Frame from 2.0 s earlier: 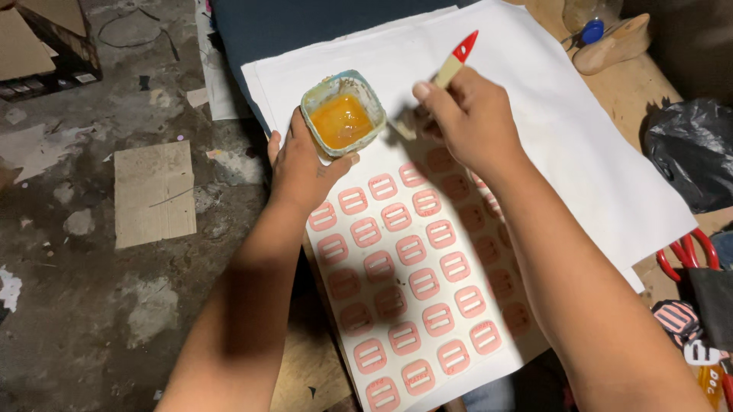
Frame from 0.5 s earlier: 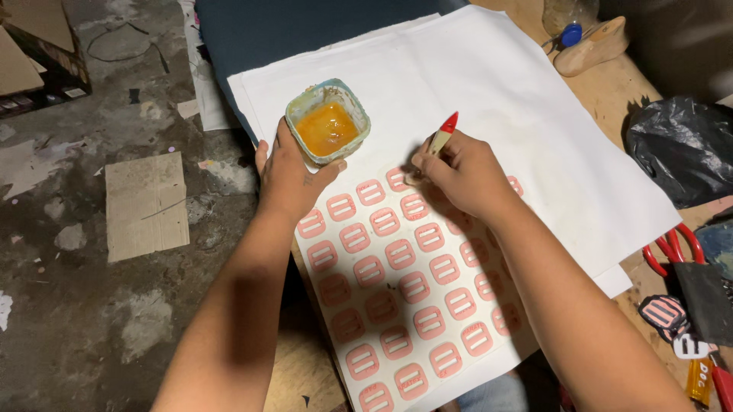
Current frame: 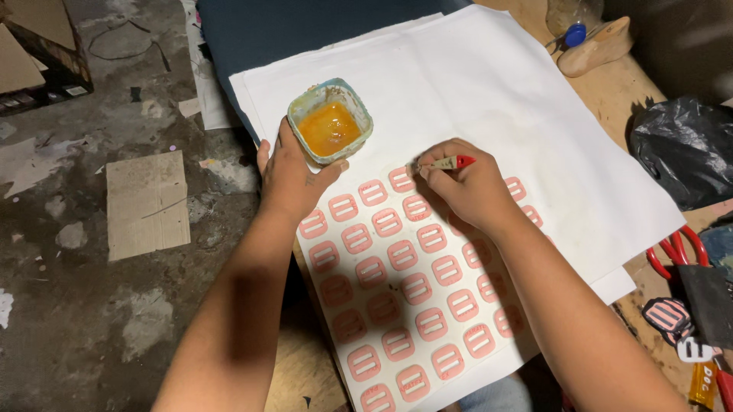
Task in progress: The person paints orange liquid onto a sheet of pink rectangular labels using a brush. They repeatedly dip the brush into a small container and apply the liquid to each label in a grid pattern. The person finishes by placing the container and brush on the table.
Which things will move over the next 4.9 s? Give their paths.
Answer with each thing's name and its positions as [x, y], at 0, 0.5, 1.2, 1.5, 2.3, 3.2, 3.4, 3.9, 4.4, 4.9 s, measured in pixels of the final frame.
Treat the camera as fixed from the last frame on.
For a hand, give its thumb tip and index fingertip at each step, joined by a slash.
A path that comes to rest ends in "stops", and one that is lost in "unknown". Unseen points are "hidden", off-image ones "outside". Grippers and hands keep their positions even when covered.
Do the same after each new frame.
wooden paintbrush with red handle tip: [441, 165] [420, 154] [444, 158] [424, 170] [379, 183] [403, 160] [387, 161] [400, 141] [382, 176] [395, 175]
right hand: [427, 172]/[423, 167] [406, 161]/[403, 161] [427, 175]/[426, 174] [411, 180]/[409, 182] [360, 192]/[368, 195] [384, 165]/[387, 166] [373, 166]/[380, 171] [384, 146]/[400, 154] [371, 187]/[367, 185] [381, 187]/[377, 183]

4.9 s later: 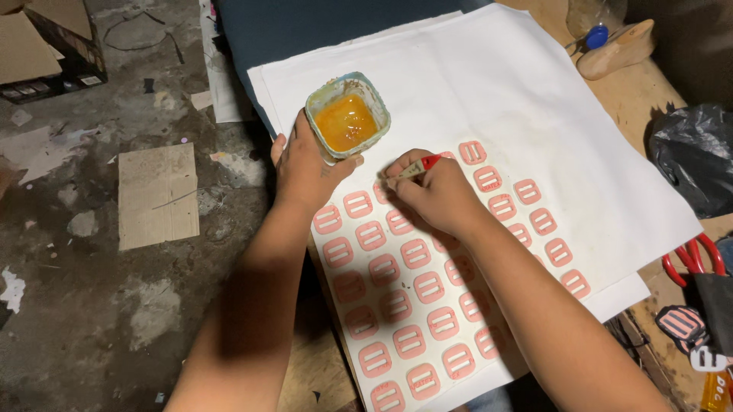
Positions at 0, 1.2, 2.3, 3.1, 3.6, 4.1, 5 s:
small square plastic container of orange liquid: [347, 116] [346, 115] [344, 110] [255, 241] [264, 251] [273, 253] [279, 246]
wooden paintbrush with red handle tip: [409, 173] [408, 175] [416, 168] [415, 158] [424, 157] [302, 248] [403, 155]
left hand: [360, 163]/[312, 110] [360, 162]/[313, 109] [364, 156]/[313, 98] [298, 262]/[233, 236] [304, 273]/[242, 251] [309, 267]/[228, 253] [317, 270]/[250, 250]
right hand: [395, 185]/[391, 181] [388, 178]/[393, 189] [402, 185]/[398, 180] [396, 170]/[401, 175] [404, 161]/[407, 168] [302, 261]/[301, 244] [392, 156]/[402, 153]

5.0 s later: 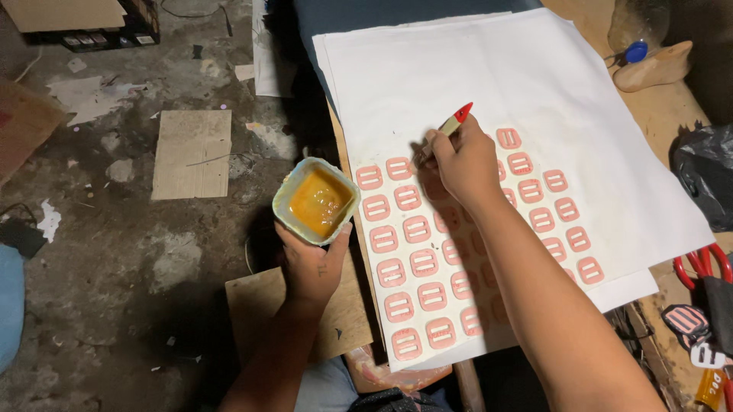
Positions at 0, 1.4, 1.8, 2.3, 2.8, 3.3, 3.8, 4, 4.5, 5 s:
wooden paintbrush with red handle tip: [443, 133] [421, 139] [422, 156] [422, 171] [435, 168] [437, 156] [441, 137] [415, 132] [425, 139] [448, 142]
right hand: [433, 132]/[441, 132] [410, 141]/[411, 140] [411, 161]/[415, 158] [410, 181]/[413, 172] [428, 182]/[427, 175] [427, 165]/[432, 163] [428, 150]/[437, 145] [405, 145]/[406, 139] [414, 155]/[413, 148] [434, 154]/[433, 150]

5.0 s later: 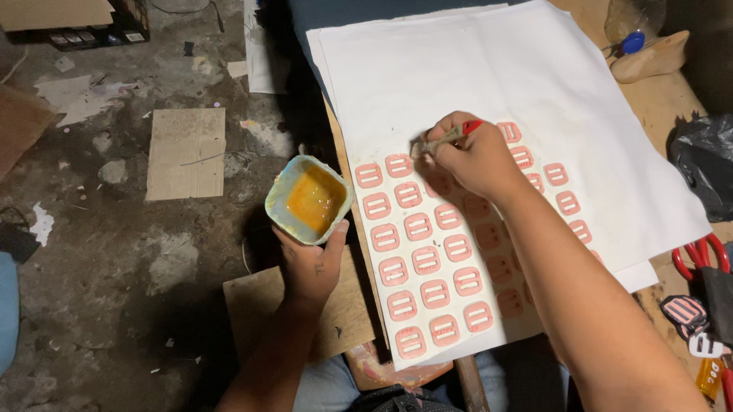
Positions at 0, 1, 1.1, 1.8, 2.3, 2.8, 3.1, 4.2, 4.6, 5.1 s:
wooden paintbrush with red handle tip: [447, 137] [387, 173] [434, 142] [384, 139] [368, 145] [375, 150] [401, 134] [410, 160] [380, 177] [423, 163]
right hand: [433, 149]/[432, 146] [384, 188]/[382, 176] [427, 145]/[426, 149] [376, 142]/[384, 140] [361, 154]/[377, 151] [366, 159]/[382, 150] [389, 137]/[404, 135] [397, 170]/[407, 167] [382, 193]/[375, 179] [419, 172]/[415, 161]

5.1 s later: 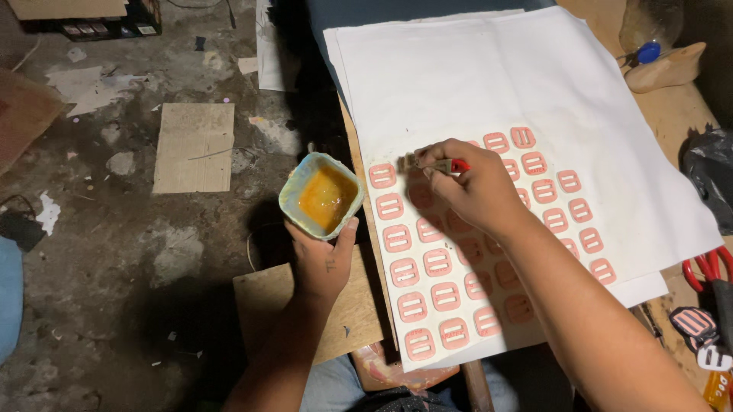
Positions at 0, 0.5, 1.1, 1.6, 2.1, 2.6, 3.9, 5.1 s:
wooden paintbrush with red handle tip: [435, 165] [421, 155] [430, 152] [410, 159] [409, 138] [384, 126] [419, 171] [410, 156]
right hand: [431, 174]/[428, 163] [417, 165]/[410, 159] [424, 158]/[420, 153] [399, 165]/[395, 164] [399, 138]/[407, 139] [373, 133]/[389, 129] [412, 178]/[410, 176] [395, 162]/[396, 163]

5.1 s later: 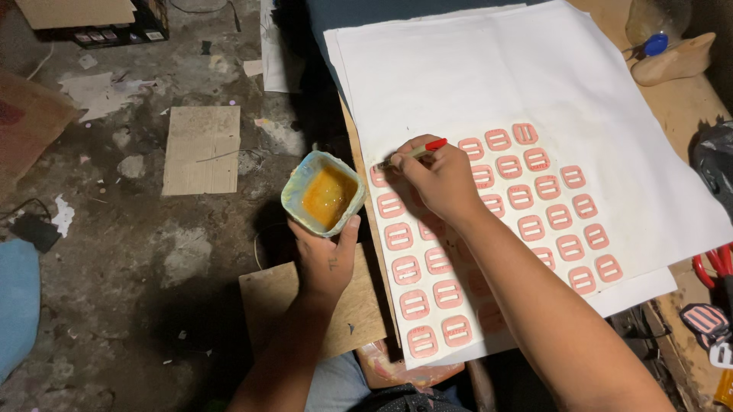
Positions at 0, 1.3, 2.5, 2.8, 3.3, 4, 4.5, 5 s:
small square plastic container of orange liquid: [323, 195] [319, 189] [312, 186] [290, 197] [292, 275] [305, 281] [294, 295] [289, 299]
wooden paintbrush with red handle tip: [412, 154] [393, 205] [474, 358] [575, 336] [635, 321] [580, 194] [555, 131] [526, 93]
left hand: [355, 219]/[300, 196] [353, 214]/[295, 194] [349, 206]/[282, 186] [327, 217]/[256, 197] [325, 303]/[270, 263] [332, 311]/[284, 265] [323, 316]/[274, 265] [319, 319]/[272, 275]
right hand: [397, 160]/[398, 161] [379, 209]/[386, 206] [457, 357]/[464, 359] [558, 331]/[556, 318] [623, 318]/[630, 304] [582, 194]/[580, 186] [553, 122]/[555, 117] [521, 92]/[520, 86]

